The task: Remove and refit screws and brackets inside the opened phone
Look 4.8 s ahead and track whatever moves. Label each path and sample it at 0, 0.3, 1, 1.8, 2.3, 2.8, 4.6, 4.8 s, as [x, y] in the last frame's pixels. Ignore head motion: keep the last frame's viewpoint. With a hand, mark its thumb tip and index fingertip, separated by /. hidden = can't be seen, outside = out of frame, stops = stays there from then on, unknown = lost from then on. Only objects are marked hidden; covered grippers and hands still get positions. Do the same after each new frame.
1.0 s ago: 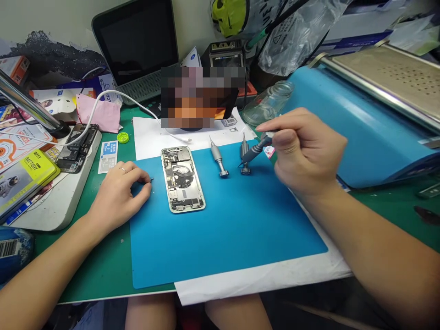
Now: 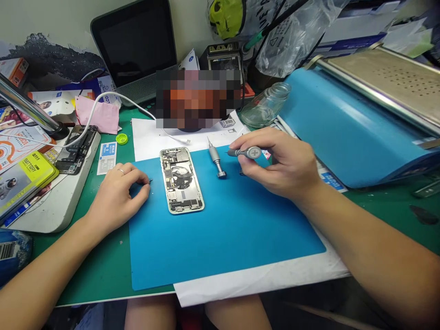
gray precision screwdriver: [245, 152] [240, 155] [245, 150] [245, 144] [250, 142] [248, 142] [209, 219] [195, 213]
left hand: [148, 184]/[147, 188] [148, 184]/[147, 188] [147, 185]/[148, 188] [145, 184]/[148, 185] [147, 186]/[153, 182] [151, 183]/[152, 186] [166, 204]/[166, 205] [167, 204]/[167, 207]
right hand: [239, 156]/[236, 156] [236, 158]/[235, 160] [239, 154]/[236, 146] [234, 154]/[247, 114] [237, 155]/[260, 108] [236, 155]/[253, 115] [195, 203]/[192, 207] [181, 204]/[178, 205]

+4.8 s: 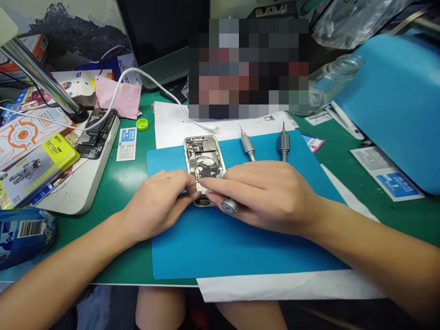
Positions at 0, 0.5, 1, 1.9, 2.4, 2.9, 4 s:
gray precision screwdriver: [226, 204] [226, 210] [225, 211] [215, 194] stops
left hand: [190, 193]/[192, 196] [195, 197]/[191, 201] [199, 199]/[192, 204] [195, 185]/[193, 182] [196, 186]/[195, 184] stops
right hand: [210, 193]/[204, 195] [212, 193]/[212, 199] [213, 196]/[213, 202] [209, 192]/[204, 195] stops

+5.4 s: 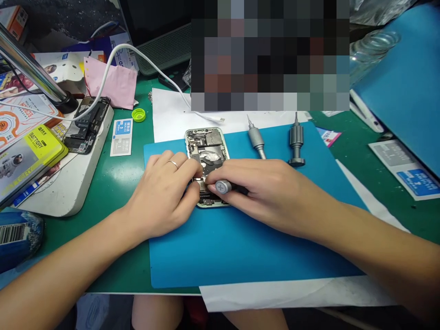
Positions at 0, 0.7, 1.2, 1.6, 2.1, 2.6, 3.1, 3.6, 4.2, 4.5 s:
gray precision screwdriver: [221, 186] [218, 187] [217, 187] [217, 186] [217, 187] [218, 186] [219, 184] [310, 167] [313, 117] [280, 122]
left hand: [195, 182]/[197, 184] [198, 184]/[197, 185] [198, 184]/[197, 183] [198, 184]/[197, 184] [198, 184]/[197, 183] [198, 183]/[197, 183] [196, 182]/[197, 184] [180, 167]/[191, 170] [166, 158]/[176, 161] [166, 157]/[176, 163]

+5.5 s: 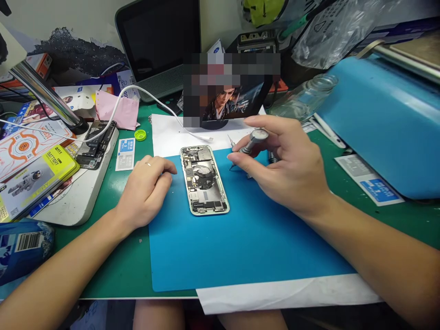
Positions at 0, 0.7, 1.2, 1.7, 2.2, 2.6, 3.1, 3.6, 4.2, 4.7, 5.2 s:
gray precision screwdriver: [250, 146] [271, 141] [260, 140] [279, 137] [272, 140] [265, 142] [259, 148] [270, 135] [278, 130] [243, 164] [203, 189]
right hand: [231, 156]/[239, 124] [252, 143]/[263, 118] [246, 144]/[253, 128] [261, 140]/[259, 140] unknown

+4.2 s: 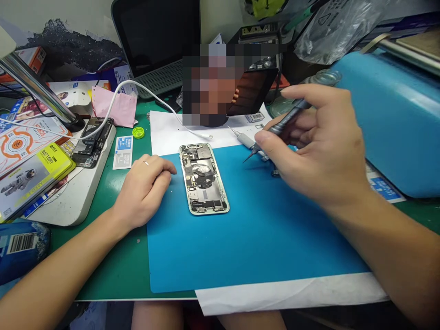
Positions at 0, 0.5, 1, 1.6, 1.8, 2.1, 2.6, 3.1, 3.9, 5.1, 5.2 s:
gray precision screwdriver: [280, 126] [245, 162] [203, 188] [230, 173] [246, 168] [249, 170] [248, 174] [246, 174] stops
left hand: [167, 171]/[175, 178] [167, 170]/[176, 176] [166, 169]/[177, 174] [172, 176]/[179, 176] [182, 187]/[187, 176] [190, 190]/[192, 177] [193, 190]/[196, 182] stops
right hand: [255, 138]/[277, 95] [233, 171]/[259, 157] [207, 198]/[208, 195] [220, 184]/[224, 170] [230, 180]/[266, 141] [231, 184]/[265, 145] [232, 183]/[256, 149] [231, 185]/[256, 150] [231, 187]/[257, 152] [227, 187]/[250, 154] [228, 187]/[251, 152]

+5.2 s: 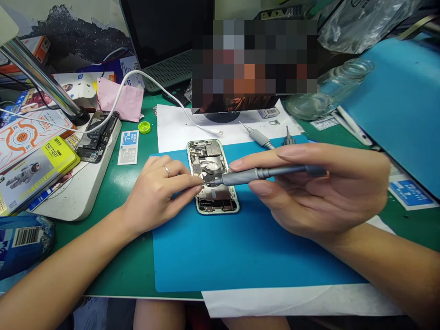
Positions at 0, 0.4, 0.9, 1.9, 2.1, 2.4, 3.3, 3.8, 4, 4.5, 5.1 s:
gray precision screwdriver: [265, 173] [264, 174] [263, 173] [283, 163] [285, 160] [279, 159] [278, 160] [260, 171] [246, 177] [238, 180] [237, 181]
left hand: [201, 188]/[203, 183] [200, 188]/[203, 184] [201, 189]/[202, 185] [196, 184]/[200, 180] [196, 188]/[205, 185] [194, 189]/[205, 187] [195, 190]/[205, 187] [188, 194]/[207, 193] [188, 201]/[210, 198] [187, 205]/[204, 206] [189, 204]/[204, 205]
right hand: [243, 185]/[283, 146] [240, 186]/[275, 150] [241, 184]/[277, 148] unknown

